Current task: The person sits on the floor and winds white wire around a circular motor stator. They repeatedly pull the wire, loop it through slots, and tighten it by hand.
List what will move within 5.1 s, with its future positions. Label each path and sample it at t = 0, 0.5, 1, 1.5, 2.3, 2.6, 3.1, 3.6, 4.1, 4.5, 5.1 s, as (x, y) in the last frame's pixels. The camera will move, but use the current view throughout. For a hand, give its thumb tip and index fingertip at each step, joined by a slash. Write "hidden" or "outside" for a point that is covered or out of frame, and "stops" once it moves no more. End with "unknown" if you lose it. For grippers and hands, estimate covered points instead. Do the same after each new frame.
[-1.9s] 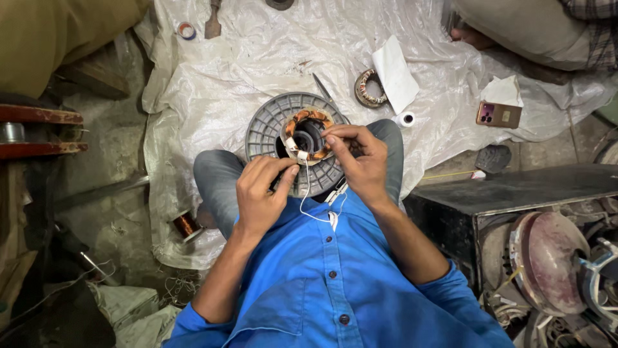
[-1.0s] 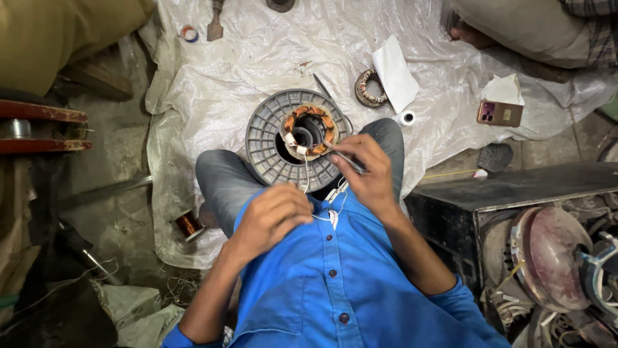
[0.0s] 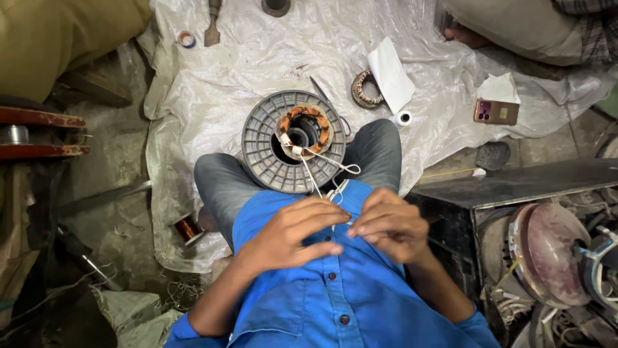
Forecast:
white binding wire: (317, 189) (351, 225) (306, 192) (338, 246) (313, 224) (316, 225) (314, 227) (319, 197) (320, 211) (310, 224) (337, 225)
left hand: (342, 256)/(345, 221) (329, 246)/(324, 234) (328, 234)/(327, 226) (333, 261)/(331, 250) (290, 163)/(289, 148) (300, 163)/(301, 151) (297, 174)/(302, 154) (299, 171)/(297, 153) (300, 171)/(299, 154) (301, 207)/(307, 195) (314, 222)/(312, 214)
right hand: (363, 236)/(359, 229) (526, 138)/(524, 135) (348, 252)/(336, 216) (425, 140)/(429, 134) (299, 192)/(292, 186) (301, 195)/(294, 188) (299, 207)/(292, 198) (325, 193)/(318, 206) (308, 220)/(312, 218) (315, 249)/(314, 239) (373, 154)/(383, 152)

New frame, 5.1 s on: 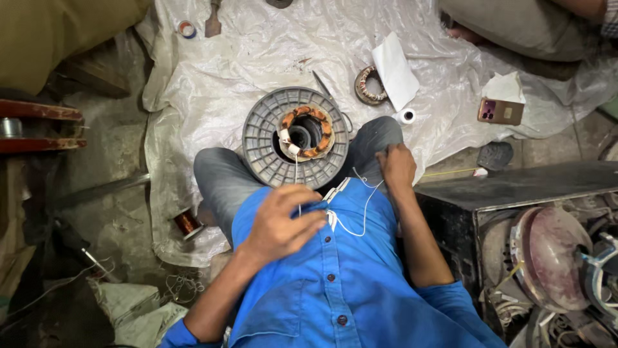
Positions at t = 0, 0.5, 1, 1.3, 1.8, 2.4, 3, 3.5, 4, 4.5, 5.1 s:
white binding wire: (340, 224) (333, 214) (329, 219) (324, 217) (320, 218) (318, 217) (319, 217) (308, 217) (320, 214) (318, 157) (300, 181)
left hand: (318, 223)/(316, 214) (309, 197)/(307, 190) (329, 193)/(323, 175) (314, 188)/(311, 182) (294, 170)/(278, 150) (304, 175)/(293, 154) (309, 186)/(302, 181) (335, 219)/(336, 211) (338, 259)/(355, 247) (291, 241)/(316, 221) (303, 228)/(322, 227)
right hand: (377, 153)/(387, 152) (387, 148)/(387, 145) (333, 175)/(335, 170) (325, 188)/(329, 178) (331, 148)/(336, 144) (317, 146)/(318, 142) (318, 158)/(320, 139) (323, 284)/(323, 259) (354, 214)/(343, 202) (436, 150)/(443, 155) (325, 164)/(332, 157)

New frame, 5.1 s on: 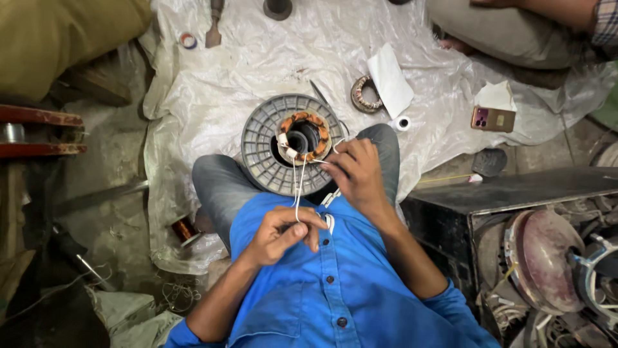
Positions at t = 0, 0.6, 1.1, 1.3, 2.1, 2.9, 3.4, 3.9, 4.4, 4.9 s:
white binding wire: (300, 184) (313, 190) (315, 183) (316, 182) (310, 153) (312, 135) (309, 147) (353, 210) (317, 165) (303, 185)
left hand: (303, 229)/(322, 229) (324, 227)/(332, 219) (330, 223)/(335, 210) (335, 220)/(337, 205) (294, 123)/(299, 98) (302, 173)/(301, 158) (307, 175)/(297, 155) (307, 168)/(297, 149) (308, 166)/(297, 146) (305, 171)/(298, 155)
right hand: (324, 168)/(331, 160) (407, 131)/(413, 126) (419, 133)/(421, 130) (379, 156)/(382, 143) (302, 179)/(303, 171) (308, 154)/(315, 148) (322, 175)/(332, 166) (401, 266)/(396, 250) (321, 170)/(326, 163) (303, 210)/(302, 200)

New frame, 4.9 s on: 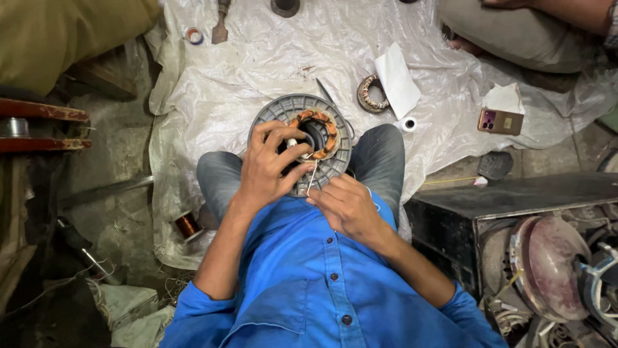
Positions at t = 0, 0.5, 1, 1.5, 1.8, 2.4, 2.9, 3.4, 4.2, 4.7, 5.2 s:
white binding wire: (312, 180) (305, 188) (323, 222) (367, 202) (359, 173) (321, 214) (318, 205) (312, 176) (316, 194) (319, 187) (317, 184)
left hand: (314, 166)/(308, 149) (315, 175)/(312, 153) (311, 226)/(310, 208) (318, 230)/(317, 215) (304, 202)/(299, 192) (311, 238)/(310, 234) (251, 236)/(248, 231) (309, 181)/(311, 168) (308, 179)/(313, 169) (315, 180)/(312, 173) (317, 173)/(312, 167)
right hand: (311, 204)/(310, 194) (297, 213)/(297, 204) (370, 215)/(359, 206) (513, 150)/(511, 143) (506, 168)/(506, 125) (404, 183)/(386, 162) (495, 128)/(497, 118) (356, 159)/(360, 152) (389, 159)/(411, 144) (330, 185)/(329, 175) (338, 178)/(344, 171)

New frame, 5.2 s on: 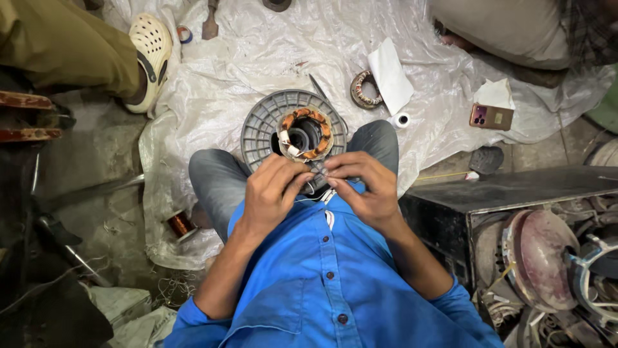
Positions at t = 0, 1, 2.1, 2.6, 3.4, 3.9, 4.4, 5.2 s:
white binding wire: (311, 186) (299, 188) (312, 189) (308, 163) (310, 153) (299, 164) (301, 146) (291, 137)
left hand: (310, 175)/(305, 169) (300, 171)/(294, 151) (327, 210)/(331, 205) (289, 187)/(311, 190) (290, 191)/(301, 196) (280, 191)/(299, 193) (275, 114)/(258, 85) (300, 170)/(294, 147)
right hand: (332, 179)/(337, 172) (326, 156)/(328, 152) (322, 262)/(317, 242) (426, 150)/(426, 149) (459, 124)/(461, 126) (313, 183)/(303, 169) (314, 175)/(318, 169) (304, 152)/(301, 145)

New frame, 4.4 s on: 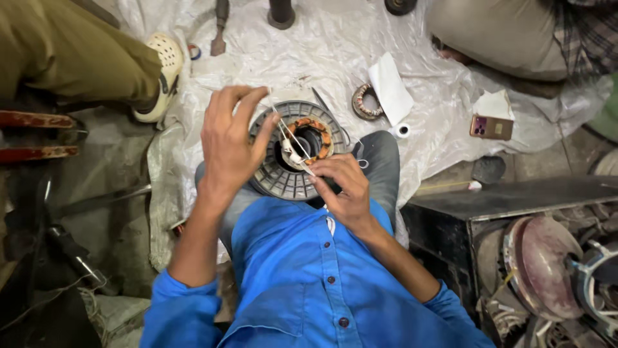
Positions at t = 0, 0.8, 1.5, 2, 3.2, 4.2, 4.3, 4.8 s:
white binding wire: (299, 150) (290, 141) (298, 139) (286, 123) (294, 136) (341, 164) (328, 165) (309, 186)
left hand: (275, 119)/(259, 90) (298, 174)/(293, 151) (276, 129)/(276, 121) (310, 160)/(309, 148) (312, 173)/(302, 154) (312, 169)/(302, 153) (312, 169)/(301, 153) (307, 170)/(302, 152)
right hand: (312, 179)/(316, 172) (302, 156)/(300, 149) (307, 144)/(310, 137) (309, 144)/(309, 138) (318, 148)/(325, 134) (352, 175)/(361, 154) (326, 176)/(335, 162) (310, 197)/(309, 189)

